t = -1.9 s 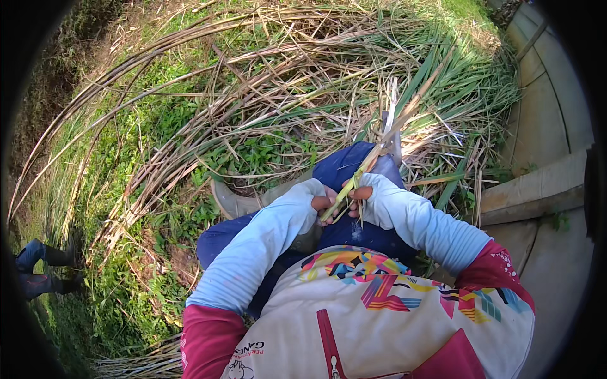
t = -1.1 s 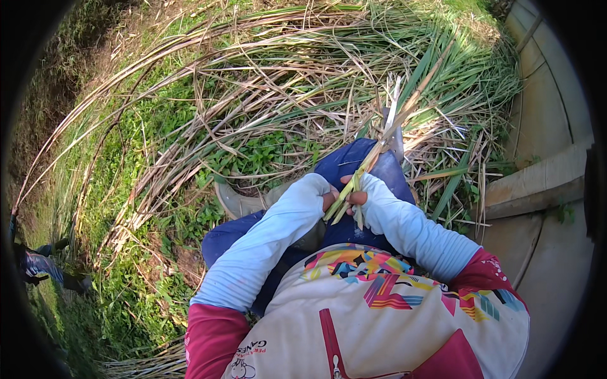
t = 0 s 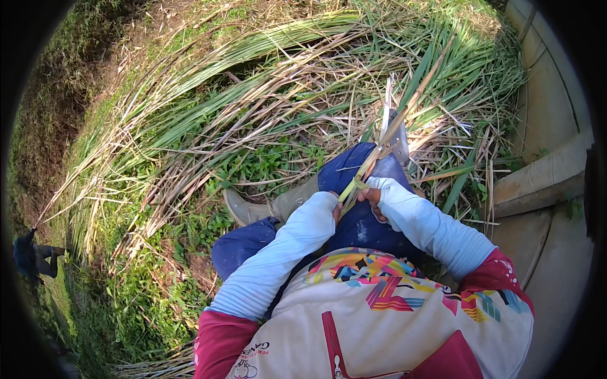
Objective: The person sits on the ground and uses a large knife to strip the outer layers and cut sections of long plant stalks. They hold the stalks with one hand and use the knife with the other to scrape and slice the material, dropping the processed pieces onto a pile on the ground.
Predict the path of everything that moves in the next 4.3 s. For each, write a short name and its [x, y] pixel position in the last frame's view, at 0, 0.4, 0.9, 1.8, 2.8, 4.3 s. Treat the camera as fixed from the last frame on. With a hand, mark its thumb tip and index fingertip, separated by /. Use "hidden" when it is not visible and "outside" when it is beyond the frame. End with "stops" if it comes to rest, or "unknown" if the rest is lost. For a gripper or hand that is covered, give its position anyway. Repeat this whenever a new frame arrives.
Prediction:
long cane stalk: [392, 130] [392, 121] [373, 133] [379, 146] [405, 135] [394, 138]
short pale strip of stalk sheath: hidden [531, 125] [293, 205] [288, 210] [286, 208] [321, 231]
left hand: [340, 207]/[336, 203] [323, 205]/[318, 204] [322, 214]/[313, 212] [321, 219]/[317, 208] [334, 220]/[336, 209] [327, 216]/[333, 215]
right hand: [360, 189]/[362, 197] [520, 118]/[516, 115] [334, 203]/[331, 191] [323, 214]/[315, 201] [338, 223]/[329, 205] [336, 216]/[327, 203]

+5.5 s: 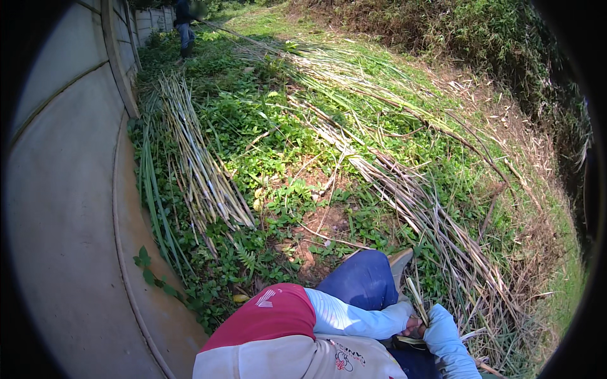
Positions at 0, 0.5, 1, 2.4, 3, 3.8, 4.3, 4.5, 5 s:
long cane stalk: [481, 365] [459, 357] [464, 362] [467, 357] [472, 358] [461, 344] [469, 341] [475, 344] [461, 355]
large knife with holes in the blade: hidden hidden hidden hidden [455, 372] [455, 372] [455, 372] [455, 372] outside
short pale strip of stalk sheath: [417, 300] [411, 295] [411, 296] [441, 309] [460, 312] hidden hidden hidden hidden
left hand: [418, 323]/[410, 327] [403, 328]/[402, 331] [405, 324]/[413, 309] [407, 322]/[407, 319] [415, 328]/[414, 324] [413, 310]/[404, 306] [409, 307]/[406, 302] [413, 309]/[409, 307] [387, 306]/[390, 308]
right hand: [422, 329]/[430, 320] [410, 327]/[420, 324] [413, 327]/[423, 322] [433, 319]/[438, 312] [447, 314]/[448, 310] [523, 360]/[524, 360] outside outside outside

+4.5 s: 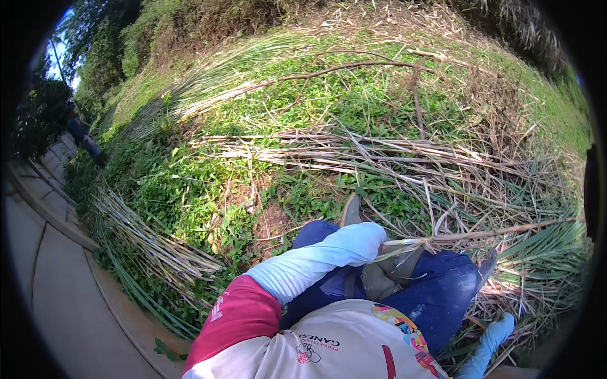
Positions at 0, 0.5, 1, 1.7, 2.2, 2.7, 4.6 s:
long cane stalk: [474, 235] [477, 247] [492, 243] [503, 234] [498, 241] [458, 269] [499, 261]
large knife with holes in the blade: [486, 268] [483, 281] [483, 278] [497, 298] [537, 256] [508, 265] [493, 273]
left hand: [380, 249]/[375, 249] [353, 263]/[361, 261] [368, 256]/[372, 256] [387, 235]/[384, 231] [414, 263]/[418, 263] [432, 289]/[459, 270] [441, 275]/[440, 278]
right hand: [495, 299]/[500, 294] [461, 316]/[465, 311] [448, 300]/[462, 299] [477, 302]/[484, 294] [490, 296]/[502, 295] [468, 270]/[480, 264] [457, 321]/[470, 313]

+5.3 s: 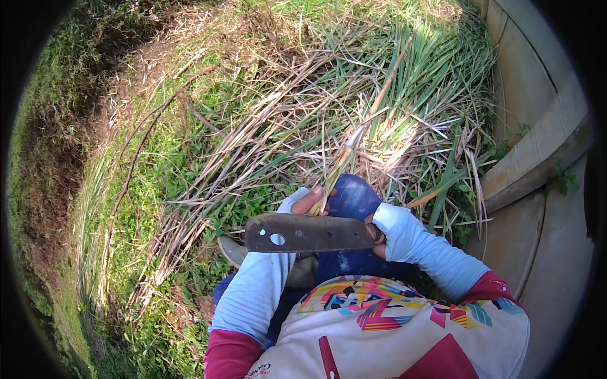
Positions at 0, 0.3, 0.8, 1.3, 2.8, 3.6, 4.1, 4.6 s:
long cane stalk: [362, 130] [363, 128] [350, 109] [362, 114] [368, 127] [371, 126] [376, 131] [369, 131]
large knife with holes in the blade: [313, 233] [328, 212] [372, 183] [356, 172] [313, 193] [321, 203] [377, 135] [361, 148]
left hand: [317, 188]/[331, 191] [302, 183]/[323, 194] [302, 175]/[310, 174] [315, 184]/[317, 190] [313, 197]/[311, 202] [314, 203]/[321, 204] [320, 220]/[326, 217] [308, 228]/[315, 227]
right hand: [376, 244]/[370, 225] [382, 234]/[378, 211] [410, 206]/[412, 192] [393, 203]/[398, 189] [366, 218]/[373, 205] [379, 221]/[383, 211] [410, 172]/[414, 165] [402, 174]/[406, 166]

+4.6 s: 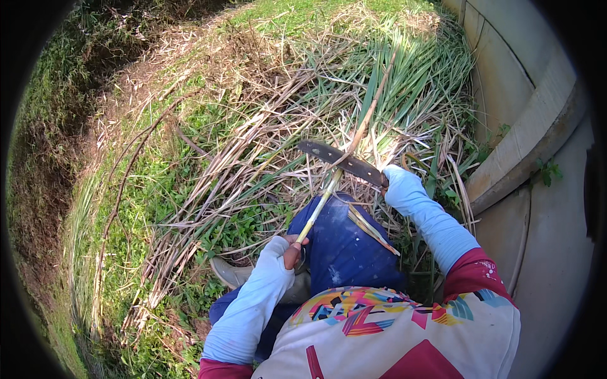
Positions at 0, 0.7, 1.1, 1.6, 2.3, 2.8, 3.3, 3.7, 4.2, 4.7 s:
long cane stalk: [353, 147] [340, 143] [345, 151] [358, 161] [348, 141] [345, 146] [345, 141] [341, 143] [346, 147] [338, 157]
large knife with holes in the blade: [346, 163] [319, 192] [351, 146] [401, 126] [317, 189] [319, 194] [368, 129] [325, 168] [304, 213] [346, 157]
left hand: [299, 245]/[306, 243] [281, 222]/[281, 221] [292, 232]/[298, 237] [290, 263]/[295, 262] [308, 220]/[312, 230] [305, 228]/[309, 237] [296, 235]/[304, 243] [294, 236]/[303, 244] [299, 243]/[304, 250] [288, 259]/[293, 263]
right hand: [387, 186]/[391, 178] [364, 221]/[368, 208] [383, 180]/[387, 172] [410, 149]/[412, 146] [368, 207]/[374, 197] [371, 205]/[374, 194] [389, 168]/[395, 160] [369, 191]/[373, 183] [359, 224]/[356, 207] [385, 191]/[388, 181]

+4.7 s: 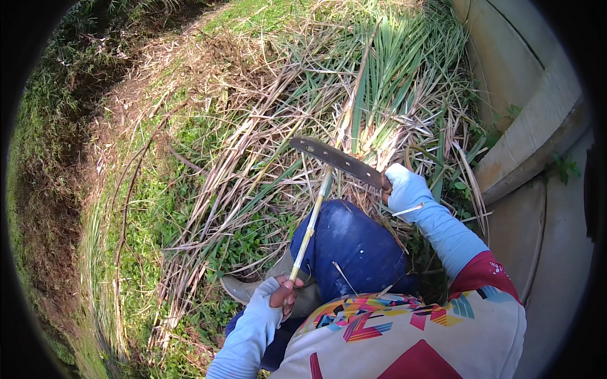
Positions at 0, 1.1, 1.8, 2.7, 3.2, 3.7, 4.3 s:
long cane stalk: [332, 166] [337, 187] [335, 190] [328, 164] [324, 154] [324, 150] [336, 152]
large knife with holes in the blade: [341, 161] [342, 168] [337, 187] [344, 140] [331, 146] [323, 167] [374, 103]
left hand: [292, 282]/[298, 283] [295, 311]/[302, 310] [317, 241]/[316, 241] [281, 289]/[279, 287] [272, 285]/[271, 283] [264, 265]/[261, 265] [263, 289]/[263, 291]
right hand: [387, 193]/[390, 183] [386, 192]/[389, 181] [383, 212]/[385, 198] [376, 173]/[382, 166] [371, 169]/[371, 163] [363, 199]/[369, 186] [399, 136]/[401, 133]

